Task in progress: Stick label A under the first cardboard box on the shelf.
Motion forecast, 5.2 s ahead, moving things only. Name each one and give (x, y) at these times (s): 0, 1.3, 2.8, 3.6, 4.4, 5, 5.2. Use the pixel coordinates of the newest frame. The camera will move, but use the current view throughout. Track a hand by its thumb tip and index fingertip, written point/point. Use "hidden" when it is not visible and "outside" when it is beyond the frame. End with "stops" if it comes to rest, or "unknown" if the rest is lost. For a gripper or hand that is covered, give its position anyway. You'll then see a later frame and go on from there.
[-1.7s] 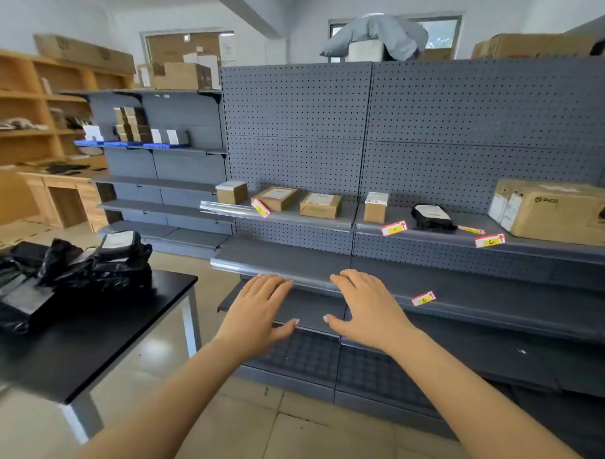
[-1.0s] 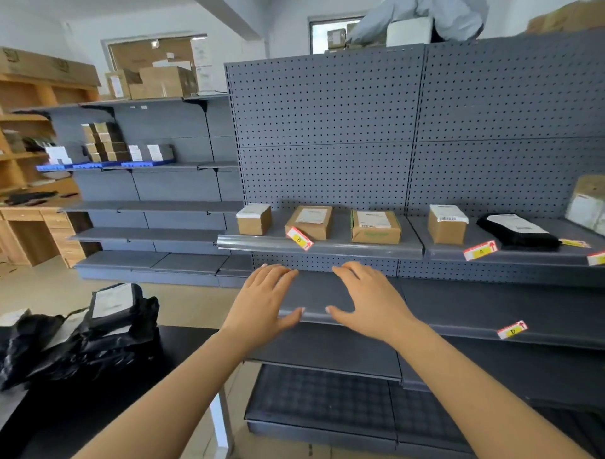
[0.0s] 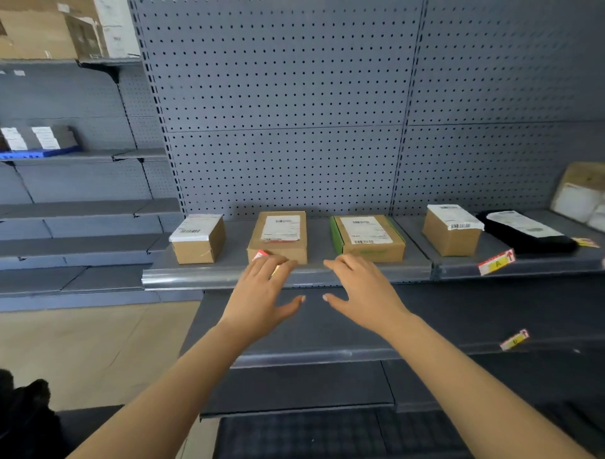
red and yellow label A: (496, 262) (496, 262) (518, 245) (474, 288) (278, 329) (204, 268) (196, 262)
left hand: (304, 296)/(294, 265) (537, 286)/(526, 261) (522, 257)/(512, 240) (486, 306)/(465, 280) (271, 349)/(263, 318) (193, 277)/(193, 262) (179, 270)/(184, 257)
right hand: (322, 292)/(323, 257) (569, 285)/(560, 258) (539, 238)/(534, 237) (494, 276)/(485, 272) (298, 318)/(289, 313) (217, 262)/(213, 259) (208, 257)/(205, 254)

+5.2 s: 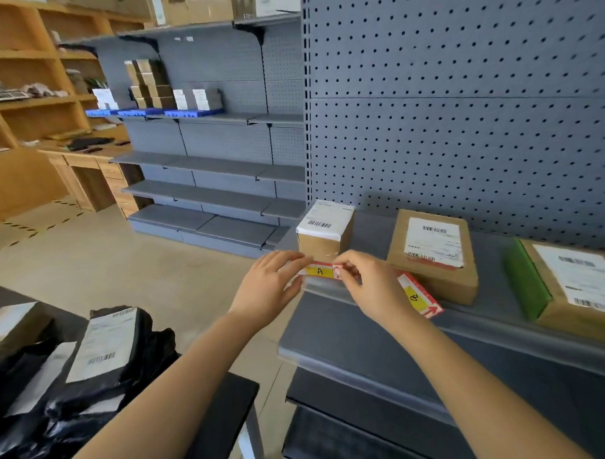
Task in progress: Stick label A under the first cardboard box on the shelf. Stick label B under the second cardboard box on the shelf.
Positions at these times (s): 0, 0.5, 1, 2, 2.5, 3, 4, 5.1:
left hand: (301, 276)/(308, 259) (295, 264)/(307, 262) (294, 270)/(305, 266) (297, 289)/(307, 266) (307, 281)/(317, 258) (404, 297)/(413, 272) (406, 291)/(407, 278) (409, 300)/(412, 286)
right hand: (337, 270)/(334, 264) (330, 270)/(326, 267) (328, 272)/(323, 269) (332, 288)/(331, 274) (345, 277)/(344, 262) (449, 302)/(452, 288) (431, 300)/(430, 296) (441, 298)/(438, 291)

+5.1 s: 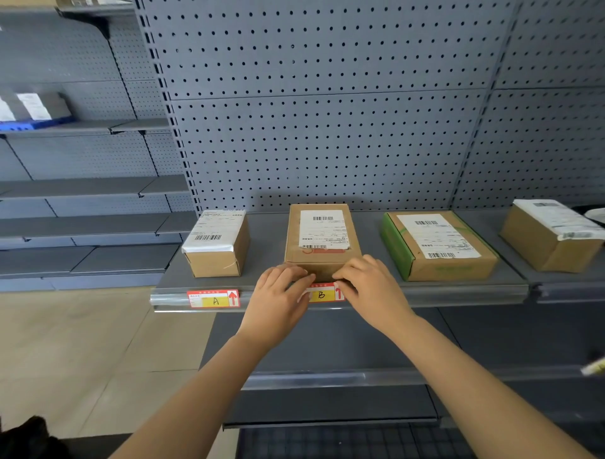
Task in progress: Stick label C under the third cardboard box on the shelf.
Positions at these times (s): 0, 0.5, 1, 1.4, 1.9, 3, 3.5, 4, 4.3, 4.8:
red and yellow label C: hidden outside outside outside outside outside outside outside outside (459, 309)
left hand: (310, 292)/(311, 278) (431, 306)/(437, 288) outside outside outside outside outside outside outside (464, 328)/(453, 294)
right hand: (336, 281)/(333, 276) (469, 310)/(470, 288) outside outside outside outside outside outside outside (485, 316)/(471, 292)

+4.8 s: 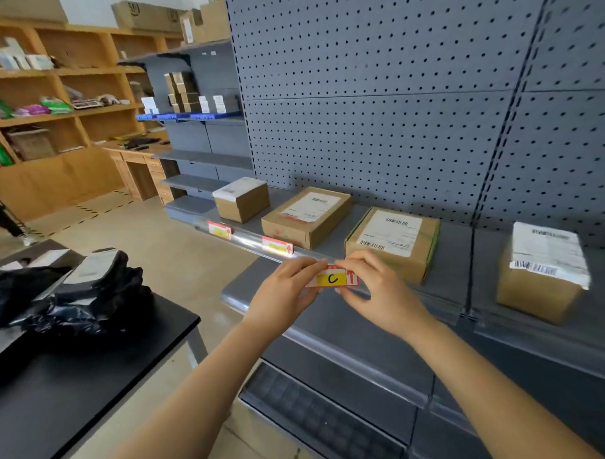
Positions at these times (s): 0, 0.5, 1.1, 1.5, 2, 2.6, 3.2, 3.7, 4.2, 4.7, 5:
red and yellow label C: (333, 278) (375, 267) (379, 267) (386, 267) (382, 272) (388, 265) (392, 266) (389, 267) (382, 274) (379, 279) (381, 284)
left hand: (323, 289)/(326, 261) (348, 275)/(361, 253) (347, 275)/(360, 254) (356, 275)/(368, 257) (356, 278)/(369, 262) (354, 277)/(367, 259) (359, 278)/(371, 260) (355, 278)/(366, 262) (353, 283)/(364, 268) stops
right hand: (341, 286)/(335, 262) (388, 265)/(379, 258) (393, 262)/(382, 257) (399, 260)/(389, 253) (394, 262)/(384, 261) (402, 257)/(393, 255) (406, 259)/(395, 254) (401, 259)/(392, 257) (395, 266)/(388, 268) (394, 271)/(387, 269) (397, 278)/(391, 273)

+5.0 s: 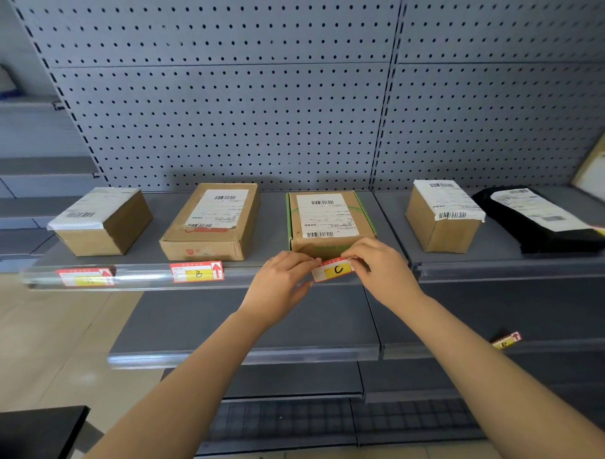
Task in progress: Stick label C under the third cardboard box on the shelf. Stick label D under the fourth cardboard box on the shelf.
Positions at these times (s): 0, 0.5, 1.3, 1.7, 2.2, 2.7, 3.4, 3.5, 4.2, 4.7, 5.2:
red and yellow label D: (507, 341) (507, 341) (507, 341) (507, 341) (507, 341) (507, 341) (508, 345) (509, 344) outside outside (544, 288)
left hand: (311, 283)/(318, 261) (377, 270)/(383, 248) outside outside outside outside (510, 351)/(501, 335) (514, 349)/(503, 333) outside/(601, 329) outside (525, 317)/(520, 285)
right hand: (353, 259)/(345, 257) (425, 273)/(420, 257) outside outside outside outside (515, 337)/(505, 331) (516, 335)/(511, 334) outside outside (575, 289)/(564, 275)

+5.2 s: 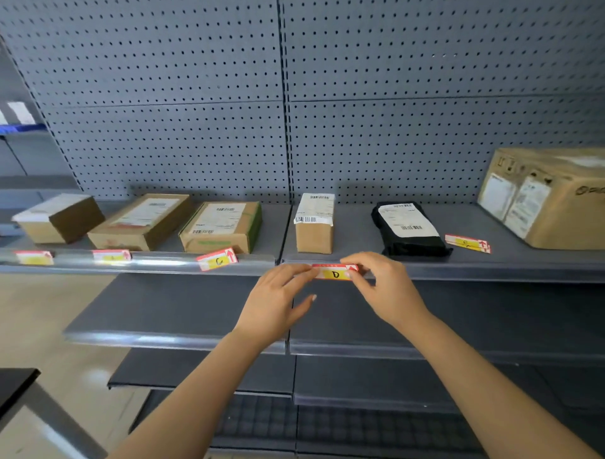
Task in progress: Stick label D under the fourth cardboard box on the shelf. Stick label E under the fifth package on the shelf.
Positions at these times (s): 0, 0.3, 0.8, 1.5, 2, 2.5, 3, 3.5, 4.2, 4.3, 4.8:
red and yellow label D: (335, 273) (328, 255) (320, 256) (319, 265) stops
red and yellow label E: (467, 243) (467, 243) (467, 243) (467, 243) (467, 243) (467, 243) (467, 243) (466, 242) (487, 234) (494, 235) (483, 262)
left hand: (313, 294)/(316, 270) (303, 275)/(305, 253) (302, 268)/(305, 250) (302, 277)/(305, 257) (342, 281)/(345, 263) (478, 284)/(477, 260) (486, 249)/(480, 230) (460, 245)/(461, 224) (480, 233)/(471, 225) (485, 231)/(477, 227) (474, 255)/(463, 252)
right hand: (349, 273)/(341, 261) (341, 252)/(333, 245) (329, 248)/(322, 247) (334, 261)/(330, 251) (371, 278)/(370, 259) (528, 290)/(524, 270) (515, 251)/(510, 236) (472, 242)/(471, 233) (504, 229)/(498, 223) (514, 228)/(508, 220) (507, 257)/(501, 249)

